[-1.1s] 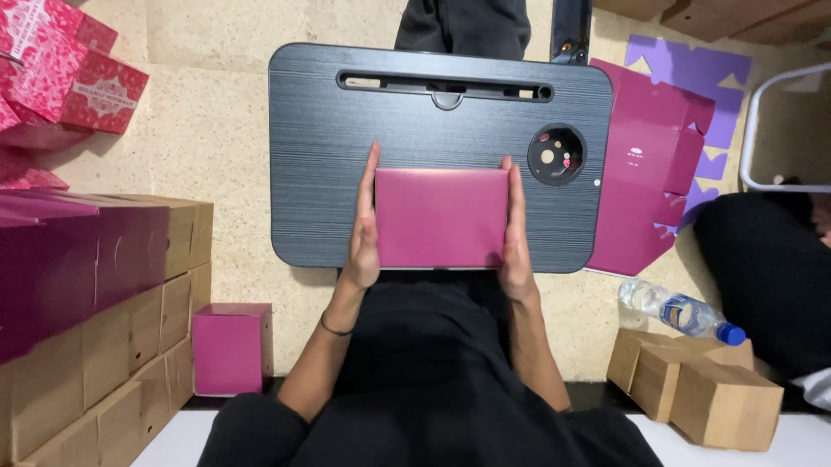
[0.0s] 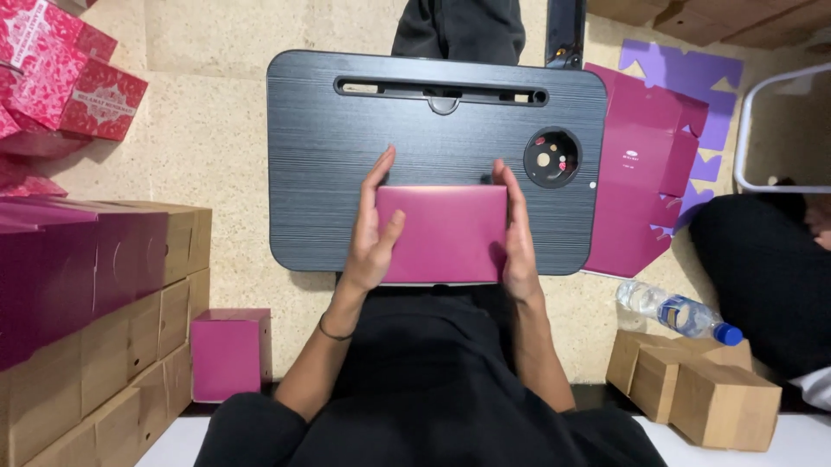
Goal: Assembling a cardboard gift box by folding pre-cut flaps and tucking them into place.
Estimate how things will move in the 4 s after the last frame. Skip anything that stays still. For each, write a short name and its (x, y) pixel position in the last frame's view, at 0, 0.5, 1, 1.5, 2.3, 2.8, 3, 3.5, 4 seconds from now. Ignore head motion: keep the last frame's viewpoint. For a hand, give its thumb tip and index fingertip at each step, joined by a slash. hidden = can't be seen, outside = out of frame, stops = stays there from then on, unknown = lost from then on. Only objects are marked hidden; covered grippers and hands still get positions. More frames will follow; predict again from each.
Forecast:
magenta cardboard gift box: (441, 235) (441, 253) (439, 266) (440, 266) (375, 258) (287, 278) (255, 287) (225, 323) (212, 354)
left hand: (404, 208)/(390, 152) (415, 232)/(411, 213) (435, 261)/(435, 253) (434, 251)/(435, 241) (327, 221)/(316, 186) (336, 336)/(335, 219) (312, 327)/(304, 227) (252, 330)/(223, 272) (244, 324)/(191, 335)
right hand: (508, 227)/(505, 165) (477, 234)/(494, 221) (456, 259)/(461, 251) (460, 251)/(464, 244) (439, 267)/(445, 193) (342, 264)/(348, 220) (304, 273)/(309, 232) (402, 240)/(391, 218) (412, 236)/(400, 218)

